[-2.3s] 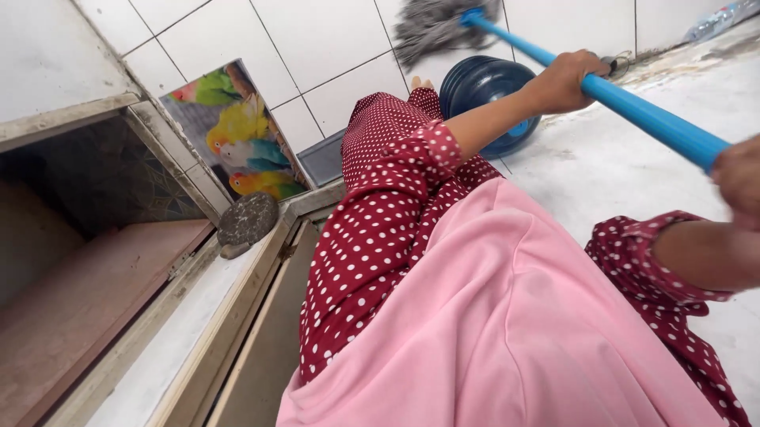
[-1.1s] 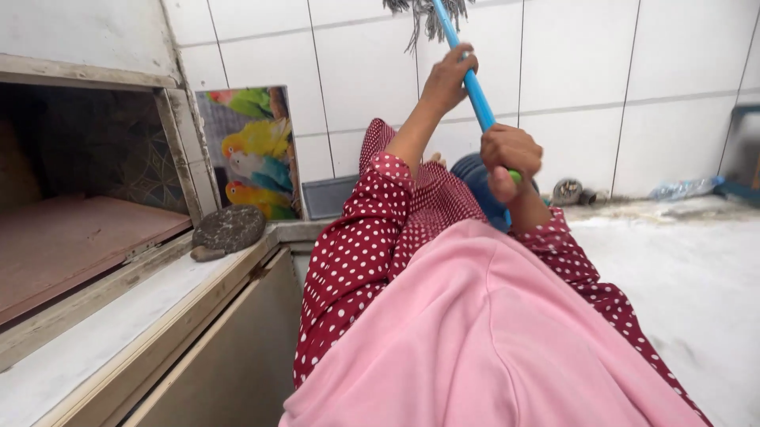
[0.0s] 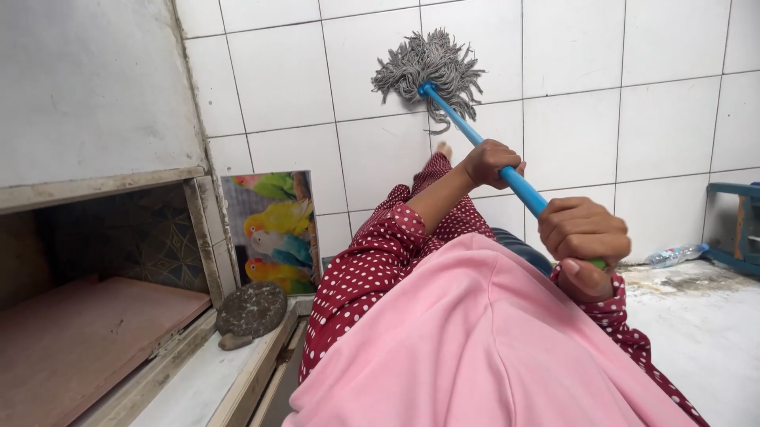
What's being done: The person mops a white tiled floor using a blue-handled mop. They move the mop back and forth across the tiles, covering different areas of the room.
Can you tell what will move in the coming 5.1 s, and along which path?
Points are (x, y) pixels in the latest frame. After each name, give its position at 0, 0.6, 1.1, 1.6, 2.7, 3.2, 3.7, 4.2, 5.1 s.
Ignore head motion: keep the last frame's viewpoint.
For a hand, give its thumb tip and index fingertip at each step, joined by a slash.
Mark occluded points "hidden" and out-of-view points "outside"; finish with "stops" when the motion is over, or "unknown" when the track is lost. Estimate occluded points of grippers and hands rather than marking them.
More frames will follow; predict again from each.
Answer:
blue-handled string mop: (473, 135) outside outside outside outside outside outside outside outside
left hand: (524, 166)/(507, 172) outside (545, 5)/outside outside outside outside outside outside outside
right hand: (563, 263)/(562, 269) outside/(560, 14) outside/(607, 4) outside outside outside outside outside outside

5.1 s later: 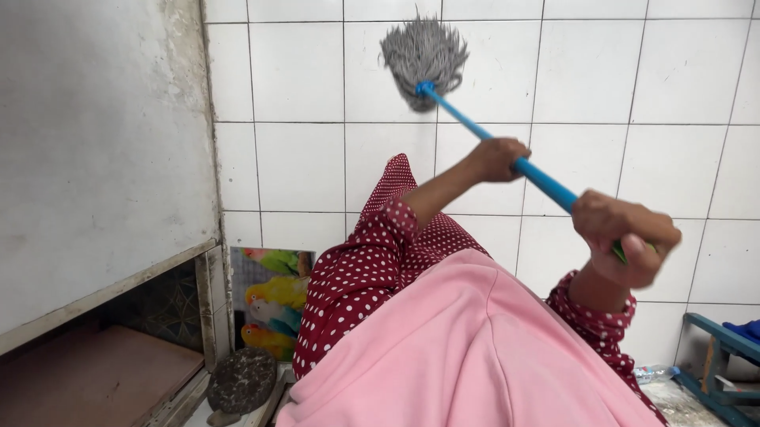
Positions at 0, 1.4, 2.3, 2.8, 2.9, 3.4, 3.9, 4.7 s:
blue-handled string mop: (481, 133) (377, 63) (410, 39) (564, 94) (574, 78) (564, 66) (562, 148) (621, 50)
left hand: (521, 168)/(518, 167) (445, 105)/(447, 108) (449, 74)/(447, 79) (589, 135)/(589, 140) (591, 120)/(589, 125) (561, 110)/(565, 108) (589, 201)/(570, 202) (595, 97)/(599, 86)
right hand: (624, 238)/(604, 252) (494, 84)/(507, 110) (529, 81)/(528, 108) outside (740, 151)/(758, 185) (665, 158)/(640, 188) (747, 322)/(689, 317) (620, 107)/(610, 139)

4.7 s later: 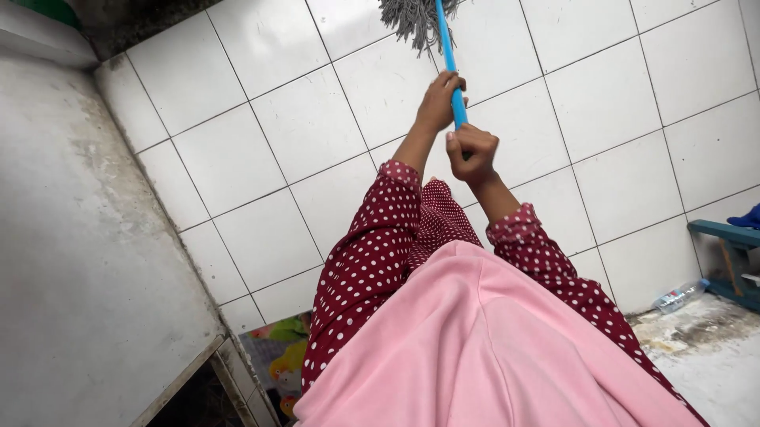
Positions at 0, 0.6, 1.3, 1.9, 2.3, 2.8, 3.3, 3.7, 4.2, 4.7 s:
blue-handled string mop: (450, 64) (452, 178) (497, 87) (556, 107) (576, 8) outside outside outside outside outside
left hand: (467, 96)/(465, 87) (496, 222)/(477, 216) (512, 119)/(502, 126) (581, 151)/(560, 157) (600, 70)/(577, 82) outside outside/(647, 10) outside outside outside
right hand: (451, 130)/(461, 157) (493, 312)/(499, 327) (503, 168)/(520, 199) (687, 178)/(708, 205) (689, 35)/(708, 72) outside outside outside outside outside

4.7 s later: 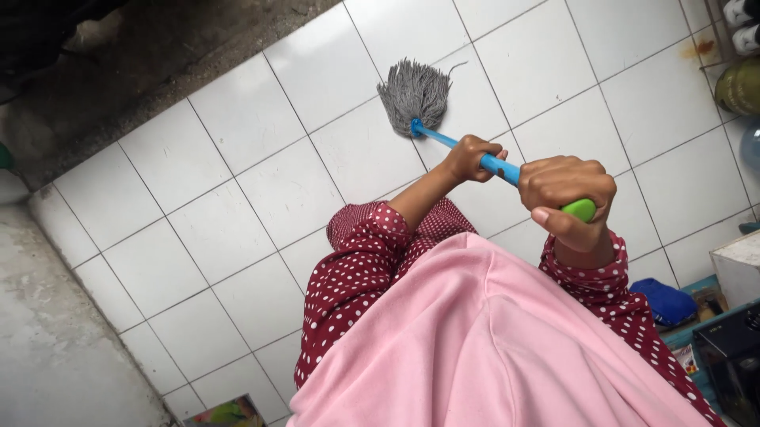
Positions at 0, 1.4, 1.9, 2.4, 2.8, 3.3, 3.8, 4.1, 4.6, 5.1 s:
blue-handled string mop: (451, 142) (352, 251) (343, 238) (347, 133) (334, 183) (256, 238) (341, 164) (370, 118) (267, 189) (165, 252)
left hand: (505, 154)/(490, 164) (404, 234)/(396, 247) (404, 218)/(396, 224) (387, 125)/(384, 129) (390, 160)/(388, 161) (306, 215)/(306, 210) (400, 149)/(400, 143) (431, 115)/(436, 107) (331, 159)/(339, 163) (226, 216)/(223, 218)
right hand: (534, 207)/(556, 227) (355, 364)/(383, 371) (368, 337)/(395, 342) (366, 201)/(389, 218) (417, 211)/(421, 225) (313, 257)/(331, 263) (442, 171)/(452, 190) (419, 160)/(435, 181) (282, 262)/(310, 256) (205, 288)/(228, 281)

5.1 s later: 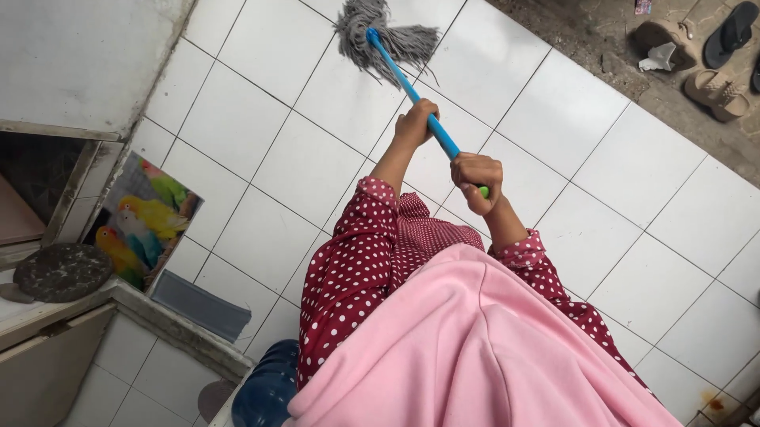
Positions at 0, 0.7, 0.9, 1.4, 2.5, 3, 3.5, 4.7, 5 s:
blue-handled string mop: (413, 96) (520, 216) (513, 214) (370, 118) (299, 95) (315, 135) (406, 223) (204, 58) (244, 87)
left hand: (446, 122)/(439, 118) (549, 253)/(543, 249) (546, 237)/(547, 239) (423, 144)/(418, 151) (370, 132)/(364, 135) (367, 165)/(368, 160) (448, 259)/(443, 255) (260, 95)/(263, 89) (308, 125)/(307, 119)
right hand: (459, 183)/(466, 196) (637, 341)/(635, 362) (588, 312)/(589, 329) (370, 207)/(385, 218) (293, 184)/(310, 197) (365, 221)/(368, 235) (418, 354)/(414, 377) (214, 130)/(222, 145) (273, 153)/(281, 174)

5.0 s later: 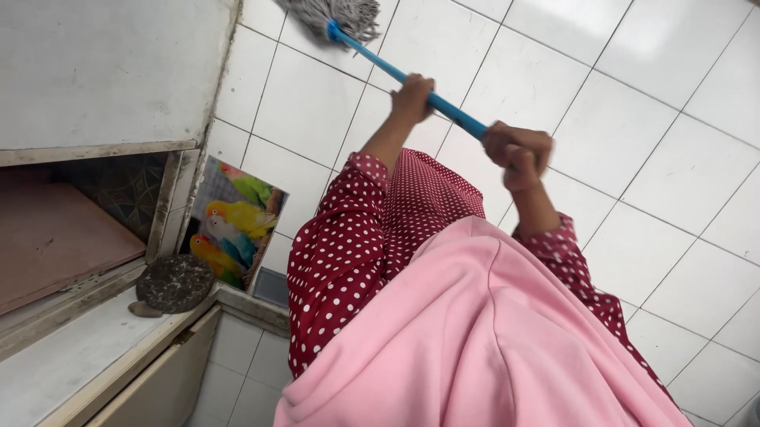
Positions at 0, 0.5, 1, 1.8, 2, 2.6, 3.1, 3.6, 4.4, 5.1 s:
blue-handled string mop: (398, 75) (526, 159) (395, 67) outside (307, 30) outside outside outside outside outside
left hand: (432, 104)/(430, 97) (568, 180)/(567, 188) (446, 99)/(447, 102) (384, 34)/(377, 10) (388, 63)/(370, 62) (349, 42)/(346, 47) outside outside outside outside
right hand: (508, 145)/(510, 167) (742, 271)/(720, 279) (479, 138)/(486, 152) (347, 56)/(356, 79) (346, 111)/(359, 135) (290, 65)/(299, 92) outside outside outside outside

